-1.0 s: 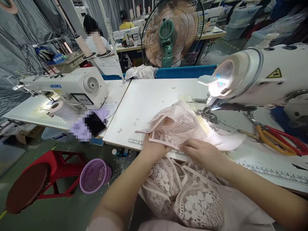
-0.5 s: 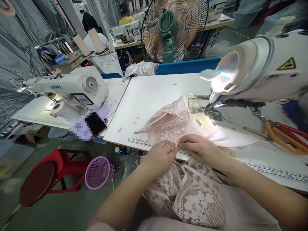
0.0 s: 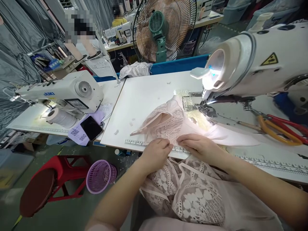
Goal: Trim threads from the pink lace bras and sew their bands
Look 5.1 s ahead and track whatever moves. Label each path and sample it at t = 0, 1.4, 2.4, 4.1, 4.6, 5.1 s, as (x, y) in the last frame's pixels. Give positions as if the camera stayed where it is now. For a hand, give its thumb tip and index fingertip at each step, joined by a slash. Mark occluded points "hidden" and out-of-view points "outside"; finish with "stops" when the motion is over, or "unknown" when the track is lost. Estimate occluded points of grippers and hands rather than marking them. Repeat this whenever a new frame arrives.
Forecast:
left hand: (168, 151)/(172, 146) (168, 153)/(173, 148) (145, 142)/(149, 142) (144, 144)/(145, 143) (143, 144)/(145, 143) (142, 143)/(144, 142)
right hand: (183, 144)/(178, 146) (191, 149)/(176, 148) (190, 152)/(176, 151) unknown

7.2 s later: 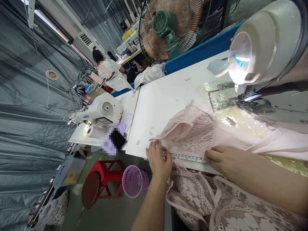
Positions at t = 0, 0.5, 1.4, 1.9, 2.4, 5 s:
pink lace bra: (197, 132) (198, 133) (182, 130) (168, 140) (165, 139) (165, 151)
left hand: (165, 153)/(167, 152) (166, 155)/(168, 153) (153, 148)/(152, 147) (157, 155)/(153, 149) (160, 160)/(157, 151) (165, 175)/(157, 166)

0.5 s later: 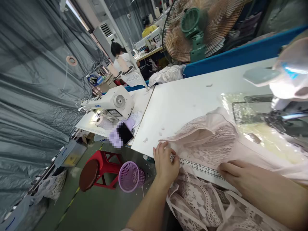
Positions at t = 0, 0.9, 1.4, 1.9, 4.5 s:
pink lace bra: (214, 141) (200, 135) (181, 142) (177, 141) (175, 153)
left hand: (174, 157)/(176, 156) (164, 148)/(161, 146) (167, 155)/(161, 148) (168, 161)/(165, 151) (172, 176)/(163, 165)

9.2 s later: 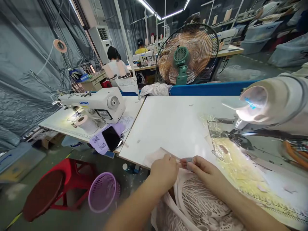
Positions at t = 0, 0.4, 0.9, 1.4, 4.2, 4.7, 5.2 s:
small flat metal blade: (188, 160) (175, 151) hidden hidden (181, 150) (171, 152) (173, 154)
left hand: (178, 167)/(174, 163) (174, 169)/(172, 156) (173, 168)/(168, 152) (173, 168)/(168, 153) (174, 172)/(173, 158) (183, 176)/(176, 157) (182, 175)/(176, 157)
right hand: (186, 162)/(194, 169) (176, 152)/(179, 156) (164, 150)/(166, 153) (171, 153)/(171, 157) (178, 155)/(179, 153) (177, 156)/(172, 155) (180, 158)/(177, 161)

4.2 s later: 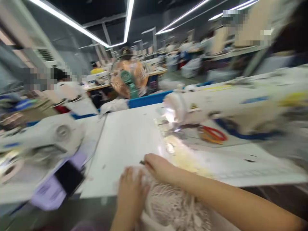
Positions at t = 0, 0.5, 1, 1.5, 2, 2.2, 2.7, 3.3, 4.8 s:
pink lace bra: (166, 202) (160, 206) (162, 205) (165, 201) (165, 205) (166, 203) (164, 200) (164, 202) (166, 199)
small flat metal blade: (142, 162) (137, 168) (139, 169) (144, 167) (141, 168) (145, 168) (152, 167) (144, 167) (160, 168)
left hand: (143, 188)/(139, 173) (150, 189)/(141, 172) (149, 189)/(141, 171) (149, 189)/(141, 172) (149, 188)/(141, 172) (149, 188)/(141, 173) (151, 185)/(143, 170) (158, 191)/(150, 169) (159, 191)/(150, 171)
right hand: (141, 169)/(142, 166) (142, 169)/(139, 170) (145, 171)/(144, 174) (152, 169)/(146, 170) (150, 171)/(148, 174) (157, 171)/(152, 174) (155, 167)/(158, 173) (153, 170)/(149, 172) (175, 172)/(167, 175)

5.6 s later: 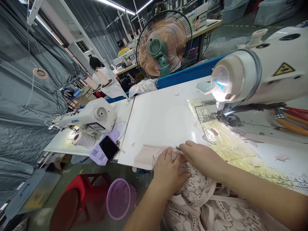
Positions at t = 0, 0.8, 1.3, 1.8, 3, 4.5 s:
small flat metal blade: (179, 148) (187, 153) (178, 149) (185, 151) (190, 154) (186, 152)
left hand: (190, 175)/(181, 153) (196, 180)/(184, 155) (196, 180)/(183, 153) (197, 180)/(183, 154) (196, 178)/(182, 154) (190, 171)/(187, 154)
right hand: (186, 152)/(186, 156) (203, 161)/(196, 163) (190, 155)/(187, 158) (201, 156)/(195, 160) (209, 163)/(200, 165) (202, 157)/(195, 161)

